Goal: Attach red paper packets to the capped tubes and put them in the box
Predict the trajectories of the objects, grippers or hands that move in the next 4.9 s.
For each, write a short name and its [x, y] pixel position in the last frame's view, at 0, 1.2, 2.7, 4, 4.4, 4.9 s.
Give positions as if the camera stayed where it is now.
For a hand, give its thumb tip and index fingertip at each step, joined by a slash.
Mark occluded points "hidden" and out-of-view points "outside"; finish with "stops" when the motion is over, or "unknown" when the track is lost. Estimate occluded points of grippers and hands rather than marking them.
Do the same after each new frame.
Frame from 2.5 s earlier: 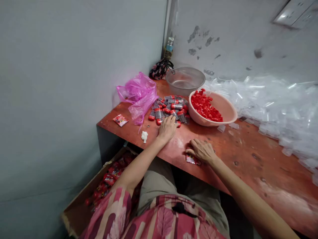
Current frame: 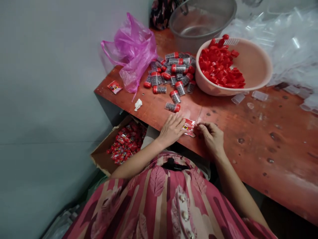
red printed packet: [189, 126] [174, 125] [164, 122] [169, 118] [168, 117] [166, 118]
clear tube with red cap: [172, 107] [172, 107] [176, 109] [180, 116] [179, 115] [177, 118]
left hand: [184, 131]/[184, 120] [175, 125]/[174, 130] [167, 119]/[166, 126] [150, 131]/[150, 130] [146, 134]/[147, 139] [166, 120]/[168, 123]
right hand: [201, 126]/[199, 125] [176, 111]/[177, 111] [177, 107]/[187, 107] [170, 119]/[177, 116] [169, 119]/[175, 117] [169, 120]/[174, 118]

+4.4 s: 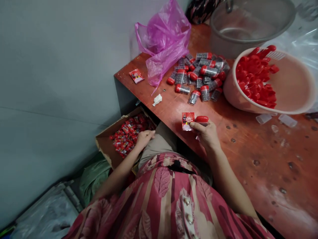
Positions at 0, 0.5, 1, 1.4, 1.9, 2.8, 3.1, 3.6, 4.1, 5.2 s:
red printed packet: [188, 121] [187, 122] [188, 121] [194, 120] [200, 120] [199, 119] [194, 114] [195, 114] [194, 114] [200, 115]
clear tube with red cap: [201, 121] [200, 124] [206, 136] [198, 136] [202, 134] [204, 132] [199, 127] stops
left hand: [157, 131]/[156, 136] [187, 124]/[187, 126] [190, 121]/[187, 125] [196, 120]/[192, 125] [202, 125]/[198, 126] [205, 128]/[201, 131] [200, 121]/[196, 123] [193, 119]/[194, 121] [190, 119]/[191, 121] [188, 127]/[187, 130]
right hand: [190, 123]/[195, 123] [190, 124]/[194, 123] [201, 139]/[201, 134] [196, 139]/[202, 132] [198, 136]/[207, 134] [199, 134]/[207, 134] [200, 134]/[205, 132] [200, 134]/[204, 132] [200, 135]/[204, 132] [198, 135]/[202, 132]

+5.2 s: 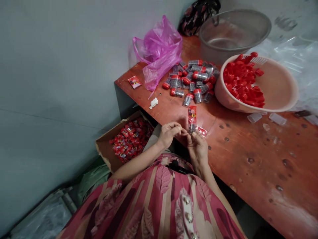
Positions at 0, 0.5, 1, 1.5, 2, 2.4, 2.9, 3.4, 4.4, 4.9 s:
red printed packet: [192, 116] [180, 116] [180, 116] [181, 118] [180, 118] [183, 119] [181, 120] [161, 127] hidden hidden
clear tube with red cap: [192, 126] [184, 129] [185, 130] [184, 130] [183, 130] [186, 130] [184, 128] [164, 130] hidden hidden
left hand: [181, 126]/[181, 130] [186, 121]/[184, 126] [188, 124]/[184, 129] [186, 123]/[184, 128] [186, 124]/[184, 127] [184, 123]/[186, 128] [186, 128]/[185, 131] [162, 134]/[166, 134] [180, 123]/[182, 118] [182, 121]/[184, 122]
right hand: [191, 133]/[195, 131] [186, 135]/[191, 132] [187, 137]/[192, 134] [186, 136]/[191, 135] [185, 137]/[190, 135] [188, 135]/[191, 134] [185, 135]/[190, 133] [179, 143]/[185, 135] [192, 120]/[191, 119] [185, 116]/[188, 113]

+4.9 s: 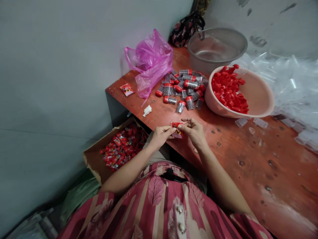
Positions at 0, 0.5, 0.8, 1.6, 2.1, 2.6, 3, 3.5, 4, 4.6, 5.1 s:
red printed packet: [176, 128] [166, 124] [161, 122] [174, 122] [176, 120] [175, 122] [174, 124] [168, 129] hidden hidden hidden
clear tube with red cap: [189, 103] [187, 104] [187, 126] [181, 134] [182, 131] [181, 133] [178, 133] [171, 133] hidden hidden hidden
left hand: [176, 129]/[179, 130] [166, 123]/[166, 125] [164, 120]/[163, 122] [171, 119]/[172, 123] [179, 124]/[179, 126] [180, 128]/[177, 134] [179, 130]/[178, 134] [173, 136]/[174, 141] [176, 137]/[175, 127] [175, 129]/[177, 127] [175, 131]/[173, 137]
right hand: [179, 125]/[182, 121] [185, 106]/[190, 107] [188, 127]/[187, 131] [181, 138]/[181, 137] [182, 136]/[182, 137] [180, 136]/[181, 141] [178, 135]/[178, 140] [175, 138]/[178, 138] [190, 132]/[188, 135] [186, 130]/[185, 130] [179, 125]/[180, 123]

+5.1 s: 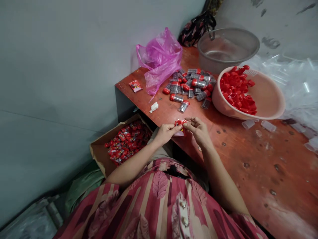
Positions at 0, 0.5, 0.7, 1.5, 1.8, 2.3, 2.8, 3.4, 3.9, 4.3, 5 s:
red printed packet: [180, 125] [168, 120] [168, 118] [181, 117] [182, 119] [181, 118] [179, 118] [178, 118] [177, 118] [177, 121] [175, 121]
clear tube with red cap: [184, 106] [185, 106] [184, 119] [185, 127] [185, 130] [185, 130] [183, 129] [183, 128] [181, 129] [182, 134] [179, 130]
left hand: [182, 127]/[179, 133] [168, 117]/[168, 120] [166, 114]/[167, 117] [186, 121]/[184, 122] [186, 123]/[185, 127] [185, 124]/[184, 127] [185, 124]/[184, 126] [183, 124]/[181, 128] [182, 125]/[181, 129] [182, 128]/[186, 132] [180, 128]/[181, 133]
right hand: [185, 121]/[186, 120] [182, 108]/[186, 112] [183, 122]/[186, 123] [184, 132]/[187, 131] [186, 132]/[187, 133] [185, 133]/[186, 134] [184, 132]/[186, 133] [182, 133]/[184, 131] [182, 133]/[183, 131] [185, 134]/[184, 135] [183, 135]/[183, 132]

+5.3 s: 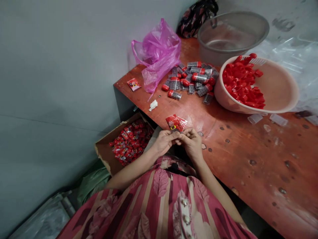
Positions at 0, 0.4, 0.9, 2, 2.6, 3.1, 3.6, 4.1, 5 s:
red printed packet: hidden hidden [182, 125] [169, 116] [178, 115] [183, 115] [178, 114] [148, 118] hidden
clear tube with red cap: [208, 98] [208, 98] [208, 98] [203, 104] [182, 126] [185, 126] [183, 125] [152, 121] hidden
red printed packet: hidden hidden hidden hidden hidden hidden hidden [179, 124] [185, 121]
left hand: [180, 133]/[179, 137] [158, 130]/[162, 124] [180, 124]/[182, 121] [168, 113]/[168, 116] [177, 113]/[178, 117] [186, 120]/[185, 124] [182, 121]/[183, 124] [148, 125]/[158, 123] [183, 125]/[183, 116]
right hand: [178, 134]/[183, 134] [189, 127]/[191, 127] [192, 126]/[192, 126] [201, 107]/[203, 110] [183, 131]/[186, 130] [186, 130]/[187, 131] [185, 130]/[187, 125] [181, 129]/[183, 127] [187, 120]/[191, 114]

